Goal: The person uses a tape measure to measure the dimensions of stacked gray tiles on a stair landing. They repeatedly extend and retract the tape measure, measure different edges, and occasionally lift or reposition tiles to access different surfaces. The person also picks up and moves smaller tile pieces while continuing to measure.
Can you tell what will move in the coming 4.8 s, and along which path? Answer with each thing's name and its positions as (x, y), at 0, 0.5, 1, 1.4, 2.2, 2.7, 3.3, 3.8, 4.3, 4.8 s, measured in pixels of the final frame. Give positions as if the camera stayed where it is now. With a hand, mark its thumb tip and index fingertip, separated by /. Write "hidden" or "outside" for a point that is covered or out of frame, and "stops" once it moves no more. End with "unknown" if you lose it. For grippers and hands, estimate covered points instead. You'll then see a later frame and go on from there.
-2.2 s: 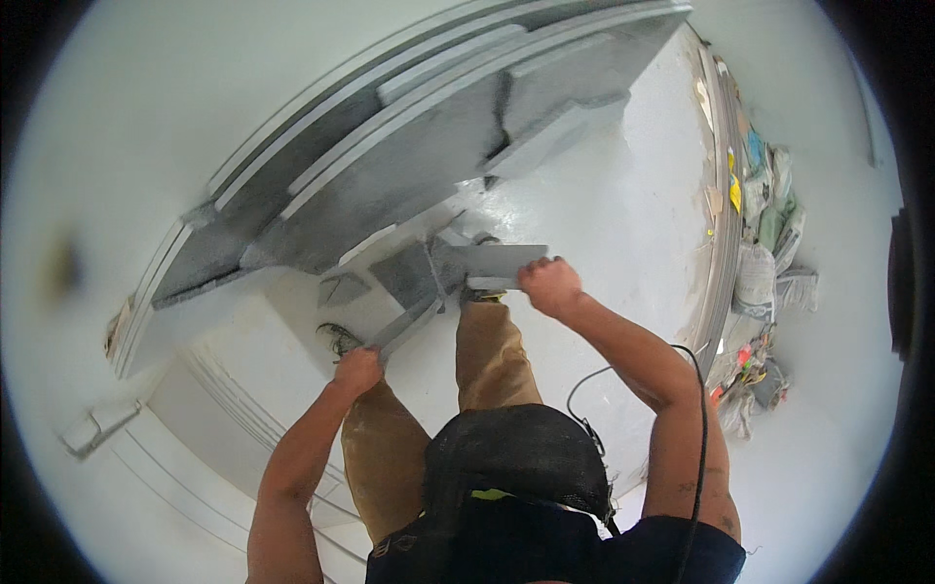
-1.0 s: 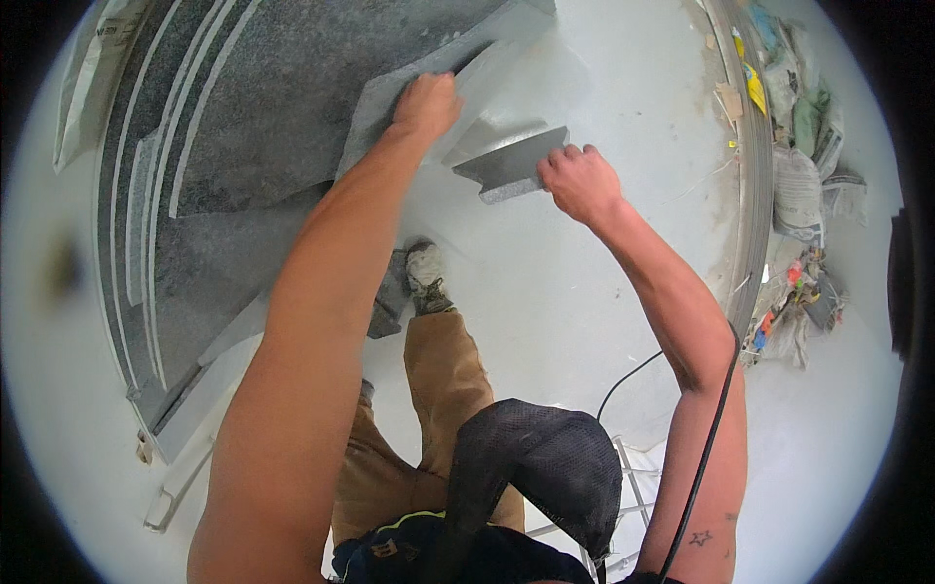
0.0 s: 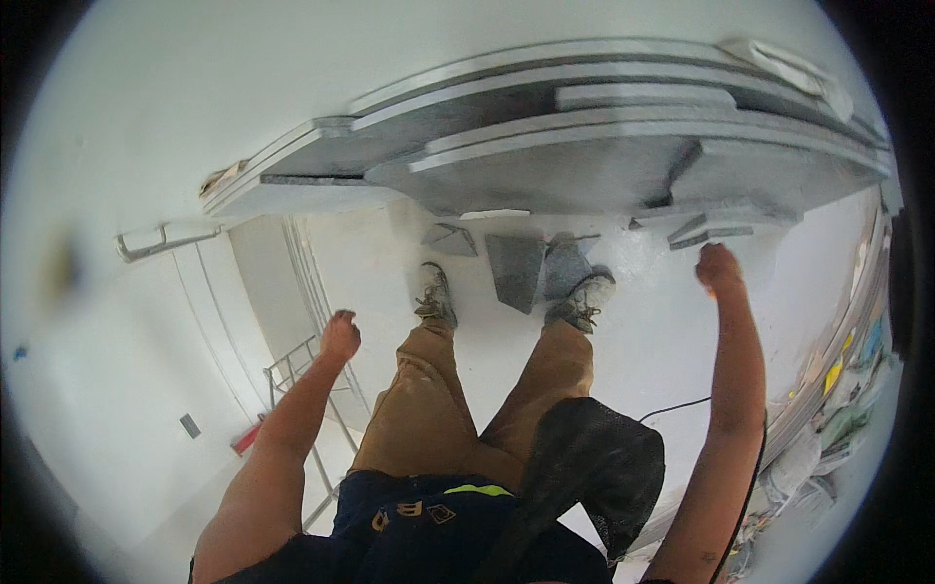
medium broken gray tile: (416, 184) (456, 178) (462, 181) (466, 189) (506, 273) (621, 316) (717, 269) (701, 239) stops
orange tape measure with yellow blade: hidden hidden hidden (479, 224) (582, 301) (727, 367) (783, 306) (781, 278) (661, 301) (334, 215)
left hand: (352, 327)/(353, 313) (391, 197)/(387, 170) (404, 197)/(400, 171) (406, 234)/(402, 218) (445, 322)/(442, 310) (570, 357)/(568, 338) (677, 299)/(675, 285) (657, 262)/(664, 245) (368, 262)/(359, 250) (270, 205)/(255, 184)
right hand: (705, 264)/(706, 261) (481, 216)/(479, 193) (443, 181)/(446, 169) (445, 227)/(456, 219) (541, 311)/(550, 306) (684, 363)/(684, 364) (756, 298)/(759, 300) (753, 259)/(754, 262) (631, 288)/(648, 279) (303, 191)/(330, 189)

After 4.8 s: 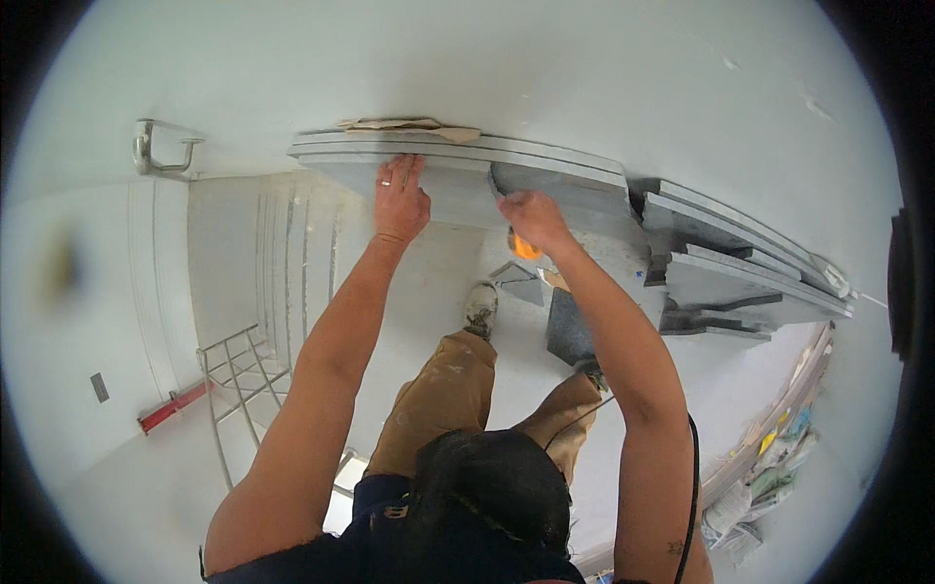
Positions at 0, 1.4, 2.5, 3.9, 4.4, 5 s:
large broken gray tile: (435, 190) (424, 261) (588, 402) (732, 338) stops
orange tape measure with yellow blade: (523, 244) (487, 336) (677, 490) (778, 368) (797, 399) (716, 336)
left hand: (419, 191)/(422, 157) (329, 267)/(328, 270) (500, 428)/(495, 418) (716, 334)/(715, 339) (666, 327)/(656, 314) (404, 176)/(396, 151)
right hand: (500, 202)/(516, 211) (472, 291)/(477, 304) (685, 454)/(673, 464) (798, 346)/(789, 353) (813, 392)/(805, 384) (729, 305)/(723, 292)

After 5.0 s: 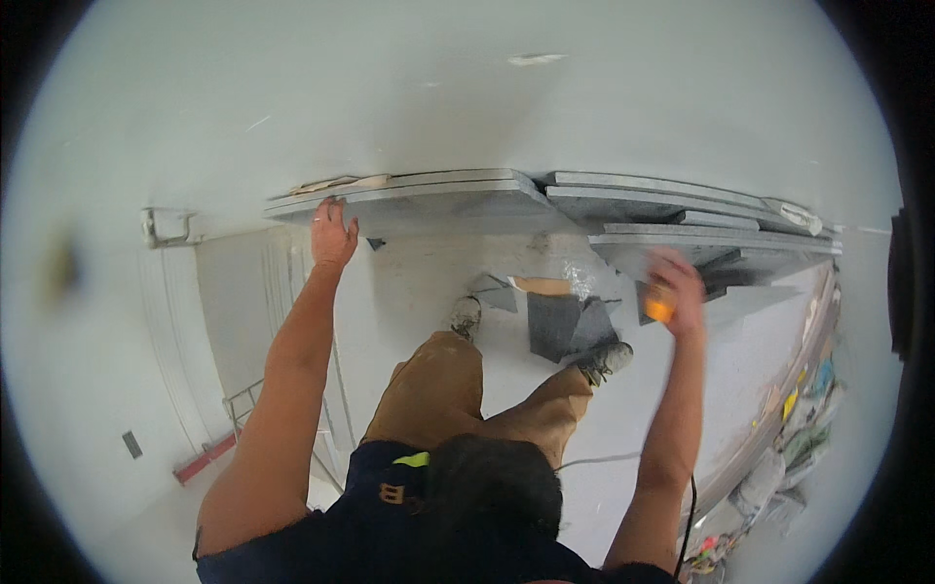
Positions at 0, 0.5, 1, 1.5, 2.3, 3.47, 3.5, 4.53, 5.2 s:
long gray tile slab: (424, 209) (424, 208) (430, 255) (432, 262) (422, 215) stops
orange tape measure with yellow blade: (659, 307) hidden hidden hidden (519, 275) (573, 226) (581, 214) (574, 178) (576, 179)
left hand: (352, 220)/(341, 202) (353, 225)/(348, 203) (363, 270)/(355, 252) (363, 286)/(358, 272) (375, 266)/(371, 252) (275, 224)/(282, 228) (272, 218)/(276, 221) (265, 200)/(263, 204) (264, 201)/(262, 205)
right hand: (665, 273)/(658, 261) (510, 200)/(532, 187) (511, 269)/(537, 263) (513, 288)/(537, 281) (518, 238)/(530, 239) (563, 235)/(568, 229) (570, 226)/(577, 221) (560, 179)/(578, 178) (560, 180)/(578, 179)

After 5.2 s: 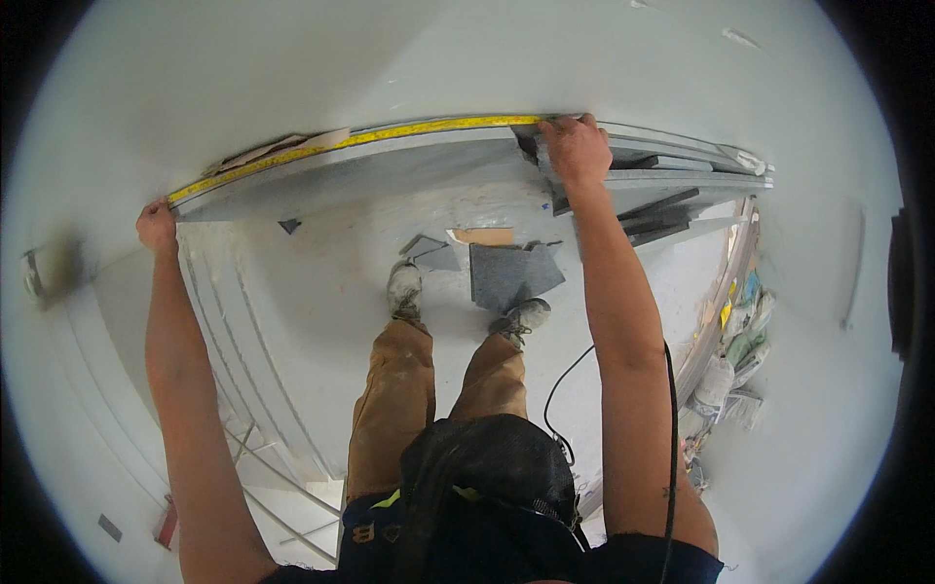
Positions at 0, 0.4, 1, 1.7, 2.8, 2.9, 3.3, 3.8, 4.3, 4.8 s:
left hand: (162, 199)/(159, 205) (159, 200)/(156, 203) (151, 215)/(150, 215) stops

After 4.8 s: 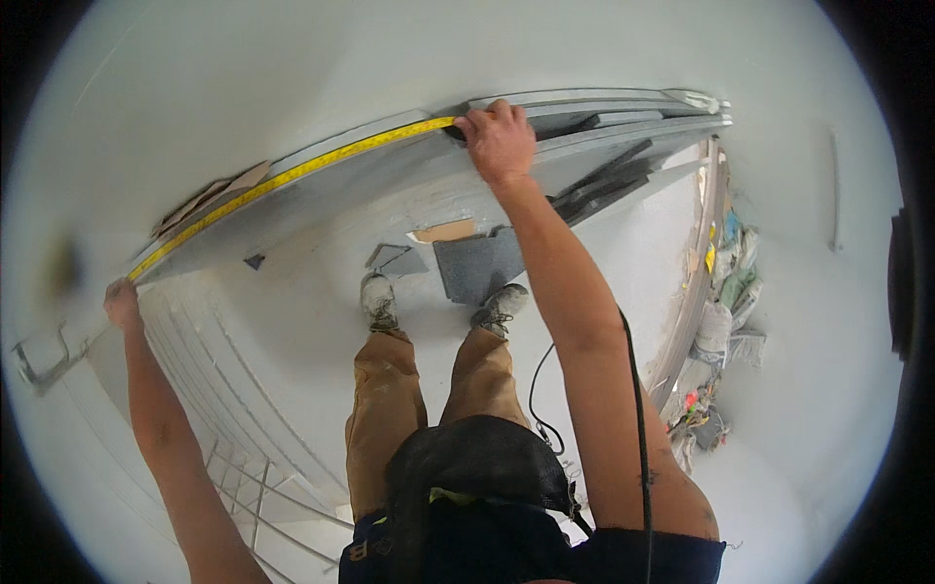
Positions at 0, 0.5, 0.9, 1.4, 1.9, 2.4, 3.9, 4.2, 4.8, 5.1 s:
orange tape measure with yellow blade: (473, 117) (472, 116) (474, 118) (474, 118) (508, 217) (581, 315) (470, 115) (468, 108) (465, 109) (472, 158)
left hand: (124, 280)/(125, 280) (125, 281)/(124, 280) (124, 282)/(125, 281) (125, 279)/(126, 278) (156, 332)/(156, 334) (213, 362)/(214, 364) (134, 269)/(133, 267) (132, 268)/(130, 270) (131, 268)/(128, 269) (134, 279)/(136, 280)
right hand: (459, 122)/(472, 121) (459, 122)/(471, 122) (460, 123)/(471, 122) (461, 123)/(473, 120) (493, 223)/(501, 218) (570, 320)/(577, 317) (463, 117)/(476, 113) (457, 112)/(468, 109) (452, 112)/(464, 112) (460, 166)/(471, 162)

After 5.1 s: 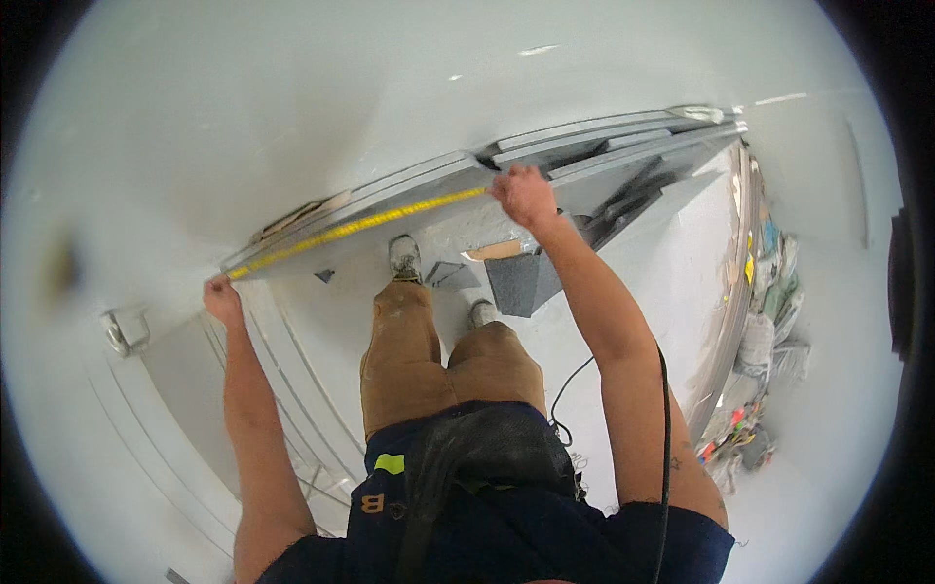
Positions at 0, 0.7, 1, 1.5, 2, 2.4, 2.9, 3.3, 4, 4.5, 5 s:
orange tape measure with yellow blade: (504, 185) (601, 335) (592, 343) (558, 365) (556, 333) (543, 313) (554, 318) (517, 319) outside outside hidden
left hand: (222, 278)/(224, 279) (329, 323)/(328, 322) (324, 327)/(324, 324) (301, 346)/(300, 345) (294, 359)/(291, 357) (348, 350)/(344, 348) (388, 351)/(383, 347) (422, 338)/(415, 330) (290, 285)/(286, 280) (346, 250)/(346, 237) (352, 313)/(352, 308)
right hand: (495, 192)/(505, 188) (593, 339)/(594, 337) (585, 349)/(584, 346) (550, 367)/(549, 366) (543, 338)/(550, 337) (534, 323)/(540, 319) (543, 326)/(550, 323) (506, 323)/(516, 309) outside unknown

